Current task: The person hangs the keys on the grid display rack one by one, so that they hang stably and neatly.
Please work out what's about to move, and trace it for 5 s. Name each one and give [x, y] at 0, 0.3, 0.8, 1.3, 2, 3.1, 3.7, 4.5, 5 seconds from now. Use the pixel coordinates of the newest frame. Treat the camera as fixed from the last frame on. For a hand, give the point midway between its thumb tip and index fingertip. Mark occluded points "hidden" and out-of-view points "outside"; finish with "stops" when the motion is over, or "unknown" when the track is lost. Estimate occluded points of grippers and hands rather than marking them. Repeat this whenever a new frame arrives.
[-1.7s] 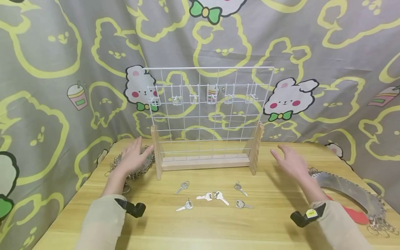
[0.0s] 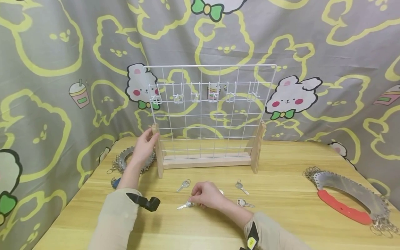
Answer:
silver key with ring: [186, 205] [186, 205] [189, 201] [198, 188] [183, 146] [149, 113] [151, 111] stops
right hand: [190, 201] [190, 203] [193, 196] [197, 183] [182, 139] [147, 104] [148, 100] [151, 101] [153, 102]

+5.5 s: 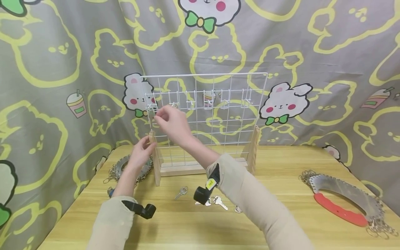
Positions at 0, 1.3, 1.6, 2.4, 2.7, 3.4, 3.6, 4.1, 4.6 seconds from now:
silver key with ring: [182, 192] [182, 192] [182, 192] [181, 192] [181, 194] [187, 191] [189, 191] [191, 186] [194, 174]
right hand: [155, 117] [185, 183] [186, 185] [185, 191] [185, 191] [189, 186] [189, 183] [189, 178] [194, 170]

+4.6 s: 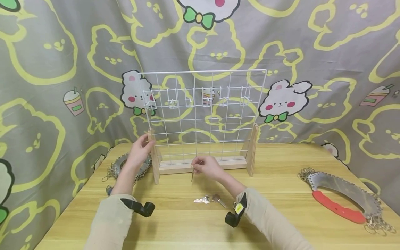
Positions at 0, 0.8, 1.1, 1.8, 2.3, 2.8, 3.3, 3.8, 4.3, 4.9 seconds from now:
silver key with ring: [193, 173] [192, 152] [189, 144] [175, 127] [172, 115] [171, 114] [173, 115] [173, 114] [173, 110] [173, 110]
right hand: [193, 168] [192, 144] [187, 135] [174, 119] [172, 107] [170, 103] [173, 103] [173, 106] [181, 117] [200, 135]

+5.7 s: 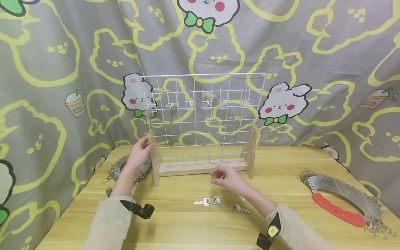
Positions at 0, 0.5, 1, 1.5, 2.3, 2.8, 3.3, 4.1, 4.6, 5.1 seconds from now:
silver key with ring: [203, 202] [203, 202] [203, 202] [204, 201] [211, 192] [209, 181] [210, 161] [202, 137] [194, 120] [190, 116]
right hand: [211, 181] [213, 198] [213, 204] [213, 205] [212, 185] [210, 173] [210, 155] [203, 131] [195, 114] [192, 105]

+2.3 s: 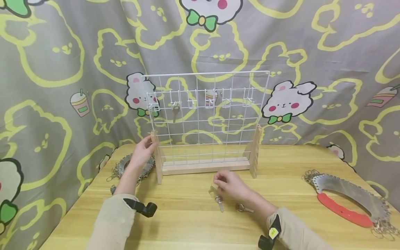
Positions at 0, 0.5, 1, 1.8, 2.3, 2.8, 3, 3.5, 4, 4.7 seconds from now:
silver key with ring: [214, 191] [212, 180] [212, 160] [205, 136] [196, 119] [192, 116] [194, 115] [197, 115] [194, 113] [193, 111]
right hand: [214, 184] [212, 172] [213, 154] [205, 130] [197, 113] [194, 104] [196, 103] [197, 104] [196, 107] [207, 130]

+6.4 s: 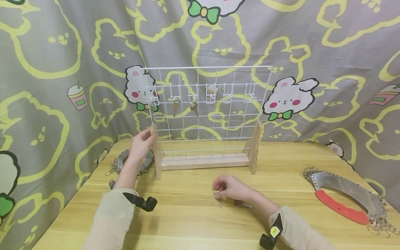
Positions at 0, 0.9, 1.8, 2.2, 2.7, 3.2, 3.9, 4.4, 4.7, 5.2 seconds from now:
silver key with ring: [218, 198] [218, 198] [220, 201] [220, 201] [221, 200] [222, 201] [220, 193] [224, 175] [225, 163] [225, 146]
right hand: [214, 194] [217, 200] [219, 199] [221, 198] [223, 198] [225, 199] [219, 186] [224, 170] [226, 160] [224, 137]

